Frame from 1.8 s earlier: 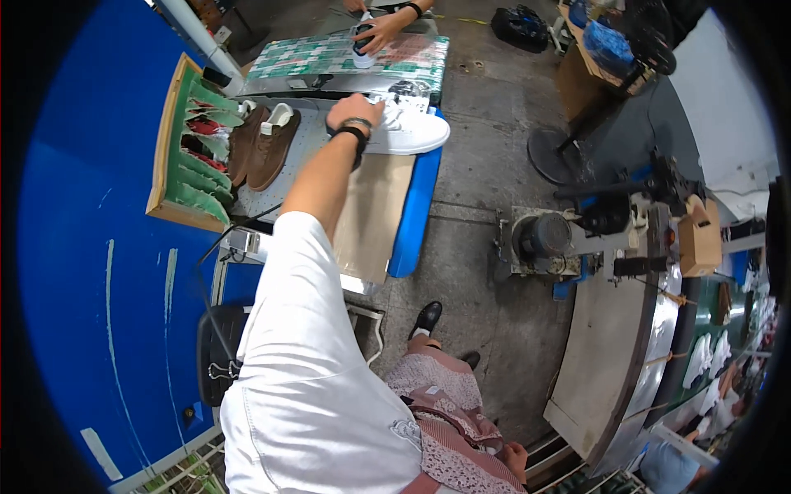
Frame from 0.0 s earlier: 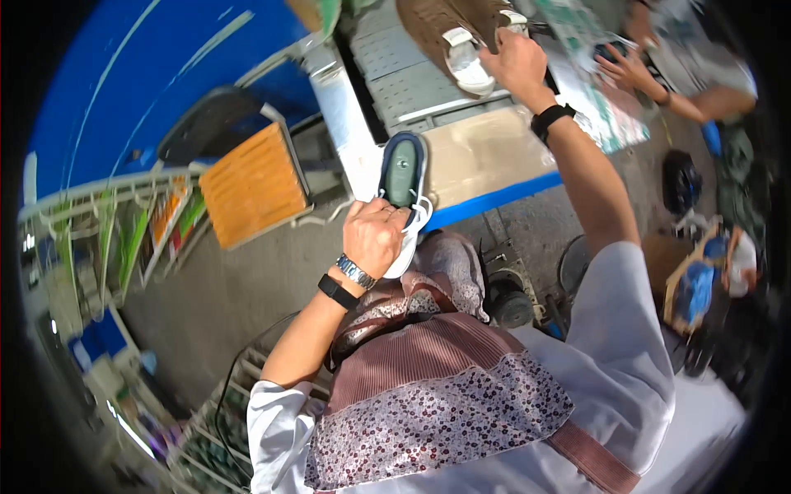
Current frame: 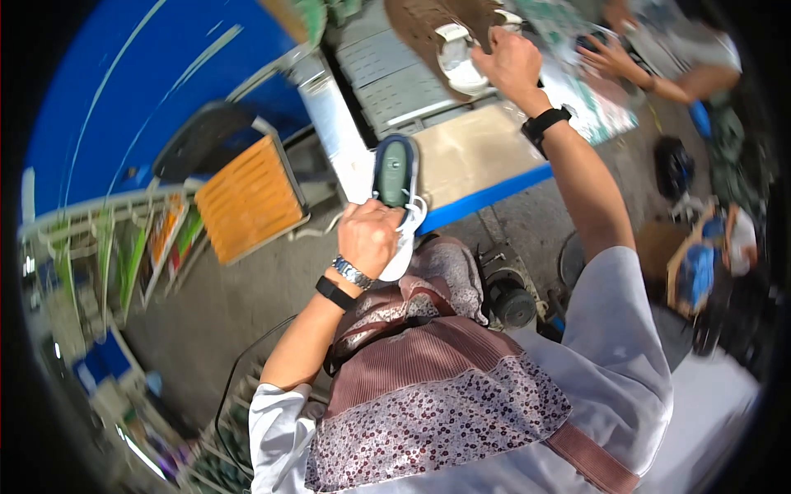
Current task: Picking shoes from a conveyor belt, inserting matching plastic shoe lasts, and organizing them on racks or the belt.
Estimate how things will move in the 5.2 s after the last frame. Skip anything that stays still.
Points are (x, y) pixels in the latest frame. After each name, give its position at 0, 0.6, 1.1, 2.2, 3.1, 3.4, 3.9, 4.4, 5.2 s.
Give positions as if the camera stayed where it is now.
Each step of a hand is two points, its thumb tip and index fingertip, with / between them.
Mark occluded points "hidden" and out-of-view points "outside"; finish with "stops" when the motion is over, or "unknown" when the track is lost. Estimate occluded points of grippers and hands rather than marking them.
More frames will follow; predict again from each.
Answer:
white sneaker with navy lining: (398, 207) (384, 151) (414, 313) (546, 436) (544, 440) (545, 441) (534, 447) (460, 439) (506, 450)
pair of brown shoes: (451, 37) (494, 368) (509, 457) (542, 464) stops
green plastic shoe last: (393, 173) (380, 91) hidden (572, 410) hidden hidden hidden (541, 428) (458, 469)
left hand: (396, 229)/(400, 216) (389, 145)/(382, 121) (430, 323)/(433, 306) (531, 421)/(539, 417) (541, 421)/(549, 427) (539, 420)/(546, 425) (527, 424)/(528, 428) (444, 449)/(455, 424) (497, 457)/(515, 446)
right hand: (478, 48)/(491, 44) (484, 403)/(490, 404) (500, 480)/(501, 483) (551, 441)/(577, 436) (541, 435)/(574, 442) (541, 437)/(573, 449) (522, 454)/(546, 455) (550, 443)/(546, 434) (483, 476)/(489, 474)

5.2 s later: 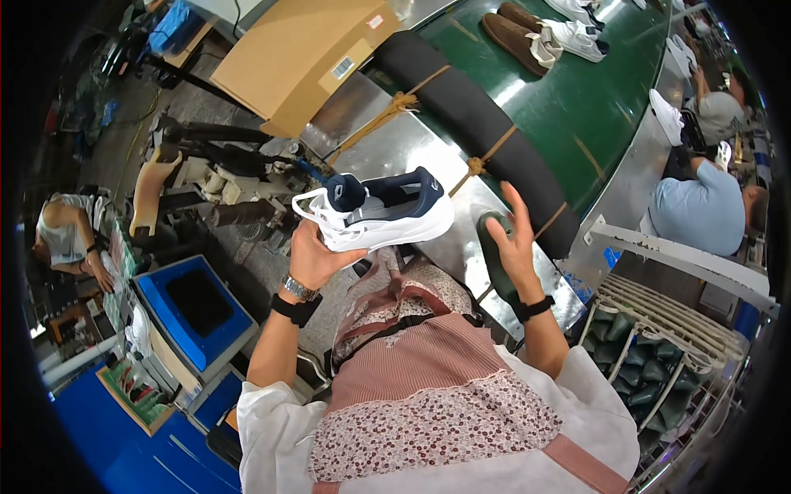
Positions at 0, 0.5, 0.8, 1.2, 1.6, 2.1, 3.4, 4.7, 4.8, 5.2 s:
white sneaker with navy lining: (377, 215) (376, 160) (388, 152) stops
white sneaker with navy lining: (138, 331) (138, 331) (138, 331) (142, 322) (149, 320) (219, 322) (254, 223) (276, 317) (278, 338) (292, 332)
green plastic shoe last: (136, 357) (136, 357) (136, 357) (136, 355) hidden hidden hidden (198, 276) (198, 273) (247, 293)
left hand: (364, 252)/(342, 216) (324, 223)/(296, 194) (208, 316)/(194, 316) (142, 332)/(140, 346) (144, 336)/(149, 343) (198, 333)/(199, 335) (272, 242)/(276, 228) (250, 350)/(265, 315) (254, 361)/(265, 332) (283, 348)/(275, 328)
right hand: (489, 219)/(507, 188) (448, 147)/(441, 137) (454, 163)/(461, 149) (437, 226)/(452, 210) (400, 283)/(404, 265) (311, 264)/(318, 263) (223, 255)/(194, 201) (230, 239)/(231, 240) (203, 248)/(206, 235) (298, 321)/(324, 208)

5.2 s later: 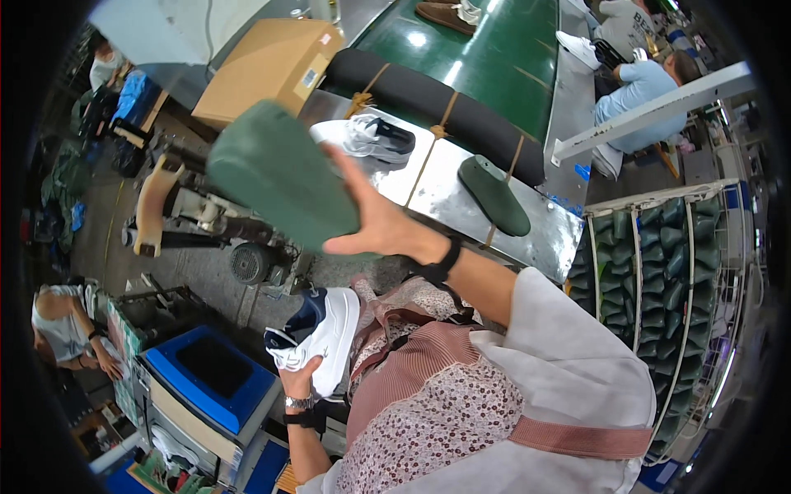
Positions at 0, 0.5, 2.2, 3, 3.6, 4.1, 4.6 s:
white sneaker with navy lining: (367, 140) (367, 140) (481, 79) (500, 75) stops
green plastic shoe last: (493, 195) (493, 195) (515, 222) (523, 257) (576, 314) (586, 285) hidden
white sneaker with navy lining: (321, 340) (398, 213) (477, 39) (511, 55) stops
green plastic shoe last: (284, 177) (514, 182) (526, 194) (520, 227) (552, 302) (575, 266) (572, 229)
left hand: (316, 358)/(302, 343) (400, 238)/(371, 203) (481, 68)/(498, 45) (507, 236)/(504, 232) (545, 313)/(542, 296) (575, 267)/(572, 251) (577, 233)/(567, 223)
right hand: (329, 252)/(330, 144) (523, 204)/(537, 179) (494, 229)/(495, 215) (488, 261)/(503, 276) (561, 328)/(568, 327) (585, 282)/(591, 281) (579, 267)/(578, 268)

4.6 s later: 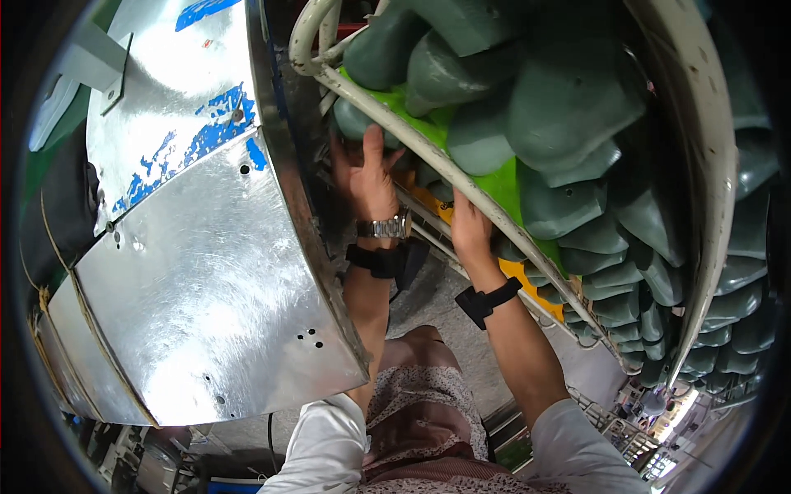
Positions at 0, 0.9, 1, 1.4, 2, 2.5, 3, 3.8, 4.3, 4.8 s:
left hand: (374, 126)/(344, 116) (393, 411)/(377, 389) (371, 440)/(352, 422) outside outside outside unknown
right hand: (453, 183)/(455, 176) (425, 324)/(429, 290) (437, 356)/(432, 332) (379, 387)/(369, 372) (296, 473)/(294, 456) outside/(293, 480) unknown

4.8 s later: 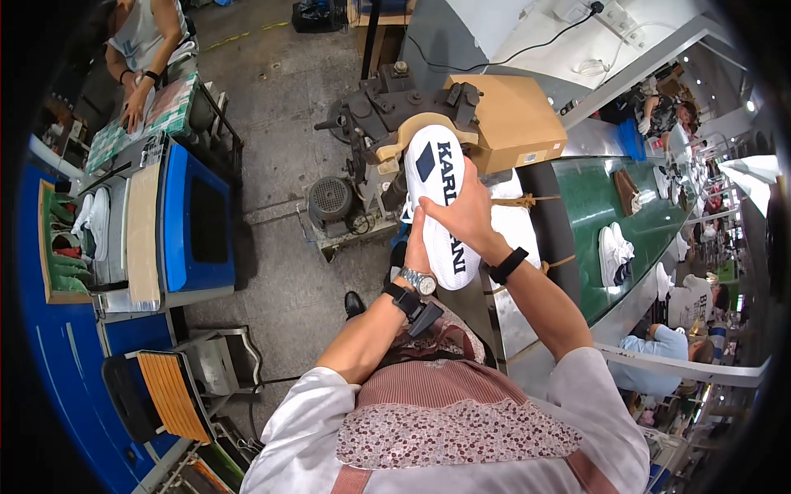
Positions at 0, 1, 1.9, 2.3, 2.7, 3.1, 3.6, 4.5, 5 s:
white sneaker with navy lining: (441, 207) (382, 333) (521, 273) (542, 250) (512, 222) stops
green plastic shoe last: hidden (422, 198) (557, 296) (549, 302) (541, 309) stops
left hand: (416, 205)/(449, 198) (347, 360)/(359, 310) (489, 292)/(482, 258) (506, 247)/(504, 212) (344, 344)/(318, 337) (300, 330)/(282, 327) (266, 309)/(257, 308) (306, 306)/(296, 300) (300, 319)/(290, 316)
right hand: (427, 198)/(456, 160) (455, 176)/(404, 181) (554, 293)/(569, 279) (563, 259)/(555, 255) (525, 254)/(529, 247) (524, 261)/(529, 265) (417, 299)/(419, 294) (418, 319)/(417, 316) (419, 305)/(416, 304)

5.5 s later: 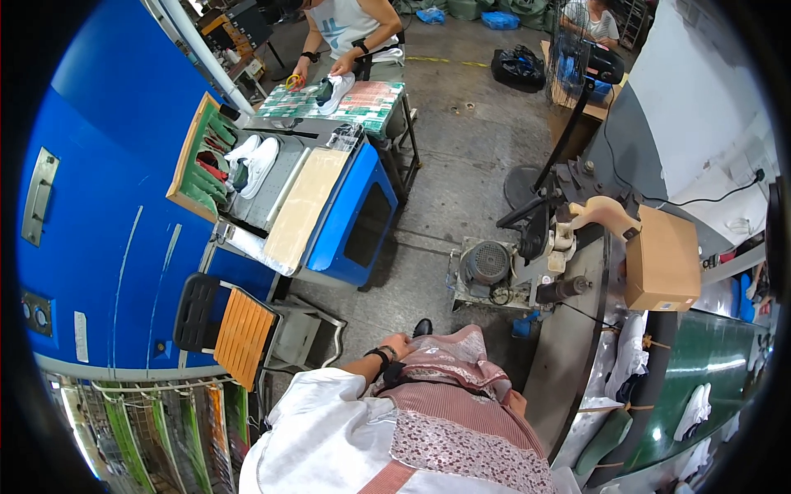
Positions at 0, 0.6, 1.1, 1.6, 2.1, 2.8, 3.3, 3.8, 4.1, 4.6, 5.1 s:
white sneaker with green last: (335, 91) (335, 91) (335, 91) (335, 91) (335, 91) (335, 91) (335, 91) (335, 91) (335, 91) (335, 91) (300, 181)
left hand: (415, 349)/(407, 342) (415, 350)/(408, 344) (415, 351)/(408, 345) (415, 351)/(408, 345) (414, 351)/(408, 345) (419, 351)/(412, 344) (418, 351)/(411, 344) (420, 351)/(412, 345) (419, 353)/(412, 345) (375, 296)/(367, 290) (363, 155)/(361, 144)
right hand: (507, 392)/(505, 389) (508, 390)/(506, 387) (507, 389)/(506, 387) (506, 388)/(505, 387) (506, 389)/(505, 388) (504, 389)/(502, 387) (506, 385)/(505, 383) (506, 384)/(504, 383) (508, 385)/(505, 383) (511, 379)/(509, 377) (507, 412)/(507, 413)

